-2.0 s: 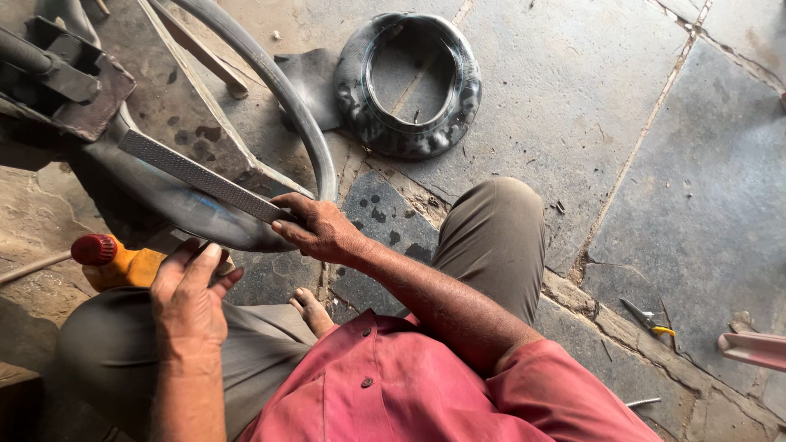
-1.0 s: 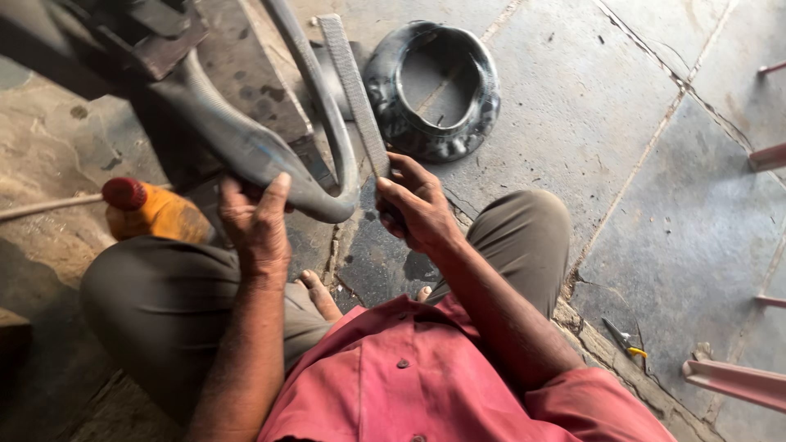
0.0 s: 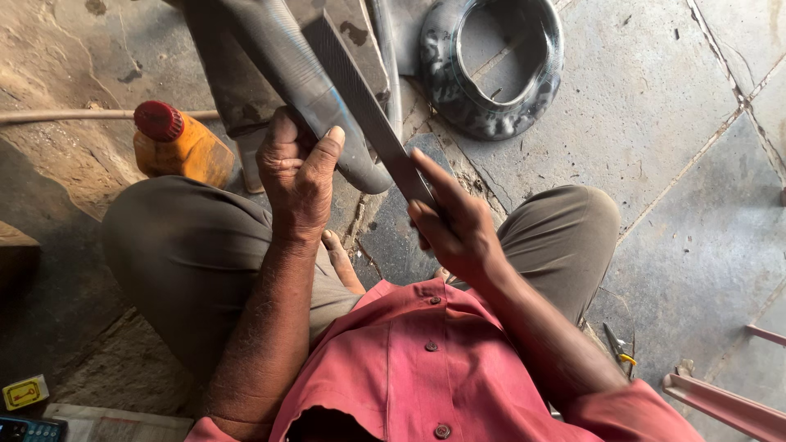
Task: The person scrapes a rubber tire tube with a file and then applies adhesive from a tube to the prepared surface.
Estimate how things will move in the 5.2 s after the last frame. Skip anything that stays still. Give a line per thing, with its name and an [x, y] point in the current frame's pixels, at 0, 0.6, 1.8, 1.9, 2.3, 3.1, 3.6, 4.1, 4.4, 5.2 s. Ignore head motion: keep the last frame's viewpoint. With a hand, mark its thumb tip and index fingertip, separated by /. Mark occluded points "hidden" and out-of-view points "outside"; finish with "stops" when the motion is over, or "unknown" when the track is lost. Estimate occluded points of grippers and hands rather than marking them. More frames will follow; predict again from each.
flat metal file: [366, 110] [359, 134] [336, 89] [349, 131] [354, 103] [329, 81] [351, 91] [623, 212] [520, 384] [515, 392]
grey rubber inner tube: [307, 93] [306, 98] [296, 92] [293, 93] [299, 91] [291, 95] [301, 94] stops
left hand: [337, 133]/[327, 129] [339, 138]/[335, 125] [332, 135]/[317, 113] [332, 136]/[320, 113] [337, 138]/[324, 115] [330, 138]/[320, 112] [336, 142]/[328, 119] [335, 147]/[328, 125] [334, 144]/[326, 123] [335, 142]/[325, 117]
right hand: [415, 211]/[420, 155] [415, 223]/[415, 169] [402, 189]/[398, 138] [414, 216]/[408, 167] [414, 199]/[413, 146] [387, 172]/[388, 120] [398, 185]/[405, 127] [475, 256]/[458, 237] [448, 332]/[443, 285] [443, 342]/[440, 290]

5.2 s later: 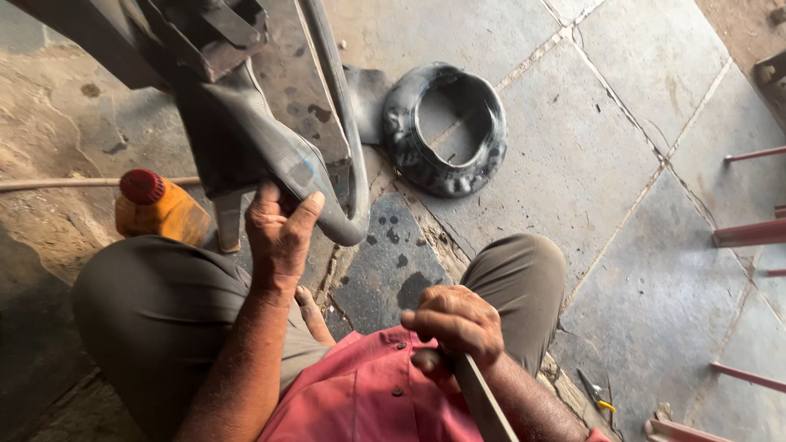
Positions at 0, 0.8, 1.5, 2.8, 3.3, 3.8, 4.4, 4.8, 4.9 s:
flat metal file: [481, 399] [341, 198] [318, 145] [319, 153] [310, 141] [310, 138] [332, 160] [313, 139] [336, 170]
grey rubber inner tube: [287, 160] [273, 149] [286, 154] stops
right hand: [415, 360]/[411, 315] [386, 271]/[381, 225] [362, 221]/[360, 177] [368, 233]/[364, 190] [361, 218]/[356, 175] [361, 217]/[355, 175] [386, 240]/[381, 198] [366, 221]/[365, 181] [388, 252]/[387, 209]

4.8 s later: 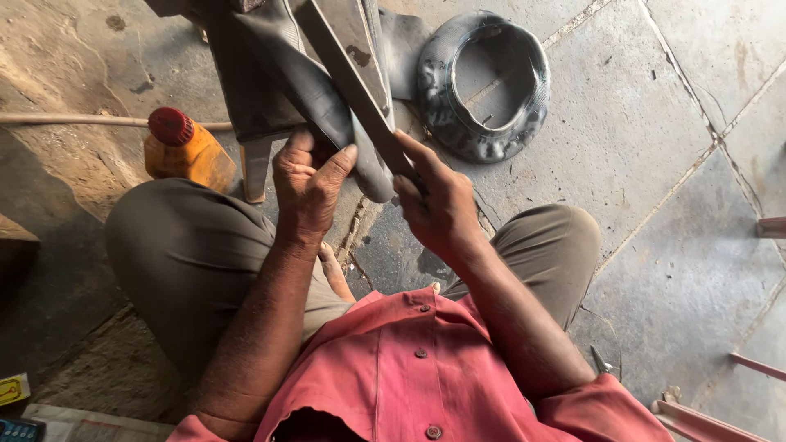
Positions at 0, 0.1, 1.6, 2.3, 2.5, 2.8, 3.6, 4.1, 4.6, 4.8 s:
flat metal file: [352, 86] [373, 124] [363, 131] [357, 105] [352, 136] [361, 116] [335, 96] [333, 96] [334, 98] [360, 143]
grey rubber inner tube: [319, 103] [322, 105] [313, 107] [315, 106] [303, 112] [314, 103] [305, 106] [303, 104] [305, 109] [308, 114]
left hand: [350, 154]/[345, 140] [353, 150]/[347, 143] [345, 154]/[348, 140] [342, 155]/[341, 136] [341, 153]/[341, 139] [347, 152]/[329, 132] [339, 154]/[328, 123] [339, 156]/[328, 123] [341, 157]/[338, 140] [343, 159]/[344, 149]
right hand: [400, 183]/[404, 138] [421, 217]/[424, 171] [410, 215]/[409, 175] [404, 196]/[408, 151] [403, 218]/[401, 176] [415, 210]/[415, 166] [391, 186]/[385, 141] [391, 182]/[387, 140] [388, 185]/[385, 141] [411, 225]/[411, 183]

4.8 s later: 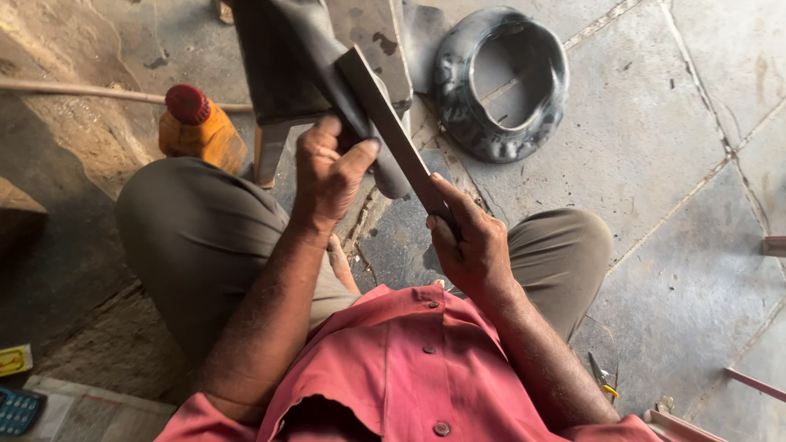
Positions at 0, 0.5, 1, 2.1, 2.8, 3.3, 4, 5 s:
flat metal file: [389, 130] [393, 126] [390, 121] [375, 78] [383, 137] [387, 142] [399, 84] [387, 85]
grey rubber inner tube: [340, 96] [341, 92] [341, 96] [343, 90] [333, 94] [333, 93] [355, 83] [343, 87]
left hand: [372, 145]/[373, 135] [371, 146]/[375, 133] [368, 148]/[371, 137] [372, 140]/[369, 133] [372, 140]/[369, 121] [369, 147]/[371, 129] [382, 148]/[378, 126] [365, 143]/[365, 109]
right hand: [434, 218]/[438, 175] [433, 213]/[437, 171] [433, 208]/[435, 166] [418, 175]/[424, 130] [433, 221]/[435, 180] [433, 221]/[435, 184] [426, 172]/[438, 126] [426, 184]/[433, 135]

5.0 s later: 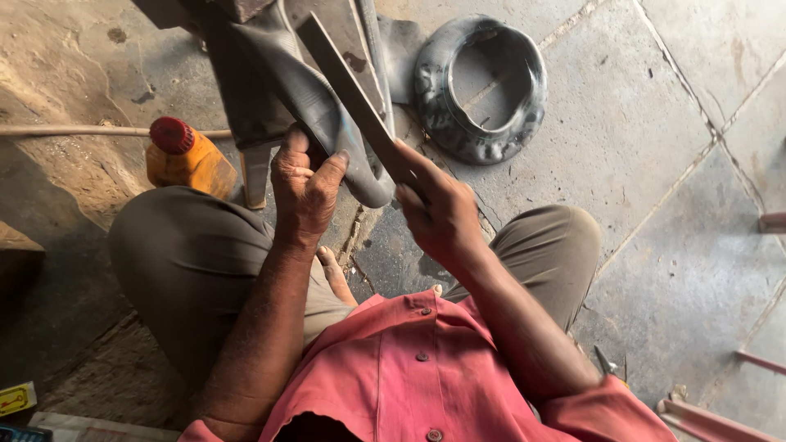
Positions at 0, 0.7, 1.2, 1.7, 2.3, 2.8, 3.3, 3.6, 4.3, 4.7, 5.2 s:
flat metal file: [355, 101] [357, 137] [351, 127] [349, 115] [344, 102] [345, 110] [345, 111] [369, 108] [375, 133] [349, 109] [341, 106]
left hand: [340, 157]/[336, 125] [352, 157]/[351, 147] [347, 161]/[348, 153] [345, 164]/[347, 154] [343, 165]/[340, 144] [347, 167]/[346, 150] [347, 166]/[346, 155] [348, 162]/[346, 156] [349, 163]/[347, 159] [350, 165]/[346, 152] [345, 166]/[345, 163]
right hand: [403, 191]/[403, 144] [413, 221]/[408, 183] [404, 215]/[402, 175] [397, 202]/[399, 161] [394, 189]/[393, 148] [390, 197]/[390, 153] [384, 195]/[385, 154] [407, 195]/[396, 167] [411, 225]/[419, 174] [399, 194]/[397, 150] [398, 194]/[397, 152]

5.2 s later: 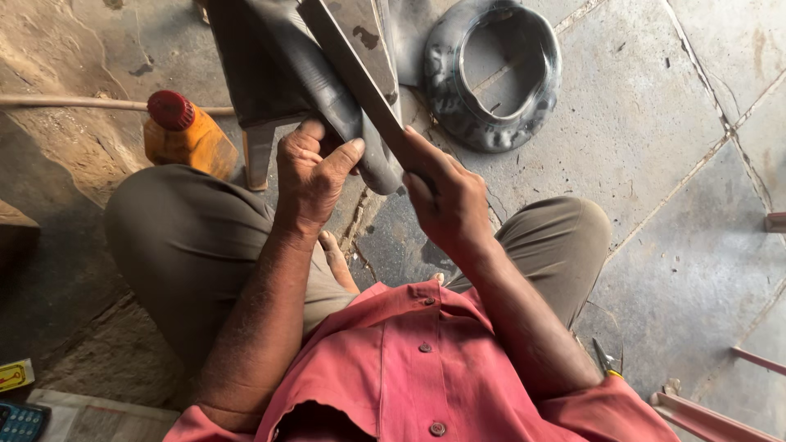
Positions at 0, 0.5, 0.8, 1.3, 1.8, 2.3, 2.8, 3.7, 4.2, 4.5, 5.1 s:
flat metal file: [356, 81] [359, 83] [365, 117] [362, 105] [358, 103] [364, 90] [360, 88] [482, 54] [525, 122] [560, 169] [645, 151]
grey rubber inner tube: [324, 91] [324, 92] [317, 94] [319, 95] [319, 96] [325, 95] [318, 86] [297, 135] [286, 148] [279, 156] [327, 103]
left hand: [358, 146]/[358, 142] [356, 145]/[356, 135] [354, 147]/[357, 139] [357, 149]/[355, 139] [357, 148]/[355, 130] [361, 148]/[361, 143] [358, 146]/[359, 137] [295, 120]/[319, 141] [290, 118]/[301, 143] [302, 153]/[315, 168] [298, 197]/[304, 206]
right hand: [411, 178]/[413, 133] [412, 175]/[414, 132] [420, 205]/[421, 164] [416, 199]/[418, 159] [412, 191]/[413, 152] [414, 183]/[419, 141] [398, 181]/[406, 127] [503, 119]/[494, 104] [531, 167]/[529, 162] [565, 204]/[558, 200] [630, 189]/[624, 177]

